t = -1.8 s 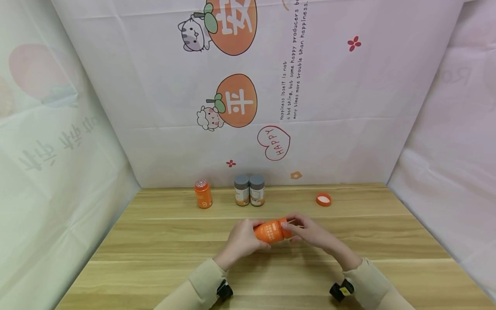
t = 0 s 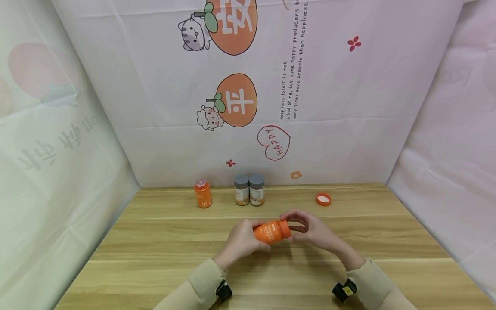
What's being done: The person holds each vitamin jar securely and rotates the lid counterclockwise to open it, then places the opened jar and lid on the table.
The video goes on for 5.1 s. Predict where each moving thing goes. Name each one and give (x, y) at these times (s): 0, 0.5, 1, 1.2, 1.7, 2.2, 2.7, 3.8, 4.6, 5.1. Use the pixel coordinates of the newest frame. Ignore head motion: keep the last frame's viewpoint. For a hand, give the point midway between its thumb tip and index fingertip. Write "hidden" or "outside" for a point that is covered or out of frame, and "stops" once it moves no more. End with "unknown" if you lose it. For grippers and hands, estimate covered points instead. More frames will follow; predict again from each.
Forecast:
right hand: (290, 228) (287, 217) (288, 221) (288, 220) (289, 221) (289, 224) (290, 226) (290, 217) (290, 222) (289, 222)

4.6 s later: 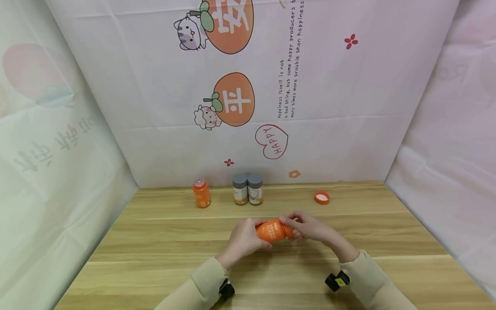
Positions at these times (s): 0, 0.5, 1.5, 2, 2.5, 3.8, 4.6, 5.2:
orange vitamin jar: (271, 231) (270, 230) (270, 230) (269, 230) (269, 230) (268, 229) (265, 220) (258, 215)
orange jar lid: (288, 228) (287, 227) (286, 226) (286, 226) (285, 225) (285, 223) (291, 214) (295, 212)
left hand: (276, 236) (275, 236) (275, 235) (276, 235) (275, 235) (275, 233) (270, 225) (264, 221)
right hand: (288, 221) (287, 221) (287, 227) (288, 229) (286, 227) (286, 220) (293, 211) (298, 212)

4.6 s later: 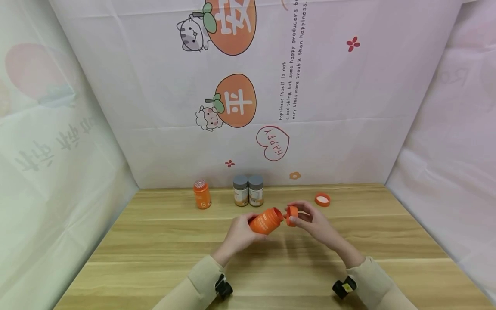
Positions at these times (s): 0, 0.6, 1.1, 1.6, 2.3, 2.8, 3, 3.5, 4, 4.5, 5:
orange vitamin jar: (266, 221) (259, 217) (250, 215) (243, 211) (233, 209) (225, 208) (222, 208) (216, 206) (211, 204) (207, 204) (203, 203)
orange jar lid: (292, 215) (296, 213) (298, 215) (301, 214) (305, 217) (308, 214) (310, 215) (314, 214) (319, 212) (324, 213) (327, 212)
left hand: (271, 226) (265, 223) (257, 219) (250, 215) (240, 213) (232, 210) (229, 210) (223, 208) (219, 207) (214, 207) (210, 205)
right hand: (294, 213) (299, 213) (302, 215) (304, 210) (305, 214) (309, 213) (310, 214) (314, 212) (320, 212) (326, 212) (328, 212)

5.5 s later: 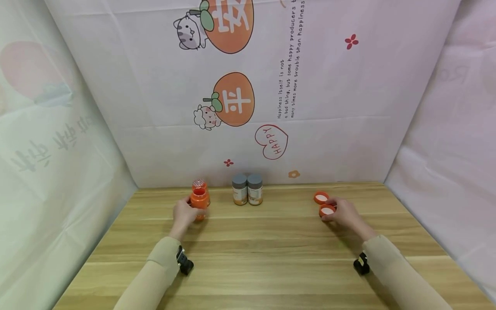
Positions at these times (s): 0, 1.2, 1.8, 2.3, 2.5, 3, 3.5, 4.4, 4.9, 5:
left hand: (206, 204) (203, 206) (202, 207) (202, 207) (202, 207) (202, 207) (202, 208) (199, 219) (206, 223) (208, 223)
right hand: (328, 210) (329, 210) (330, 210) (331, 210) (331, 210) (331, 210) (331, 210) (338, 215) (336, 219) (335, 221)

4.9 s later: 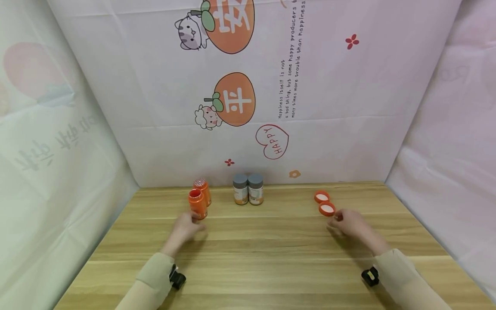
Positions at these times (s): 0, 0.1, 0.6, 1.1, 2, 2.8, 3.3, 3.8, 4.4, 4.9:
left hand: (207, 222) (209, 223) (219, 220) (227, 216) (235, 207) (238, 202) (242, 199) (244, 196) (247, 194) (248, 192)
right hand: (337, 219) (335, 221) (325, 224) (312, 221) (302, 216) (296, 213) (292, 212) (289, 212) stops

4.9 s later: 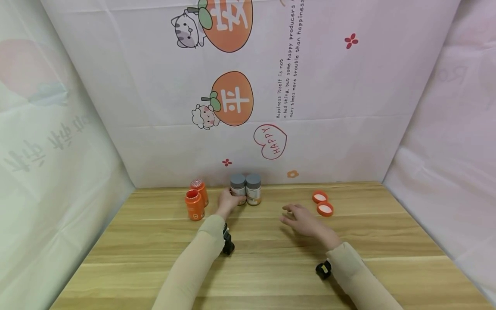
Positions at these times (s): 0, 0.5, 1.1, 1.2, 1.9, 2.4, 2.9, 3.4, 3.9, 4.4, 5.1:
white-labeled vitamin jar with gray lid: (238, 190) (238, 192) (236, 196) (237, 197) (239, 200) (243, 203) (245, 209) (251, 214) (257, 217) (263, 221) (267, 225)
left hand: (245, 193) (245, 195) (243, 200) (243, 201) (244, 206) (246, 210) (248, 216) (253, 221) (260, 224) (266, 228) (268, 233)

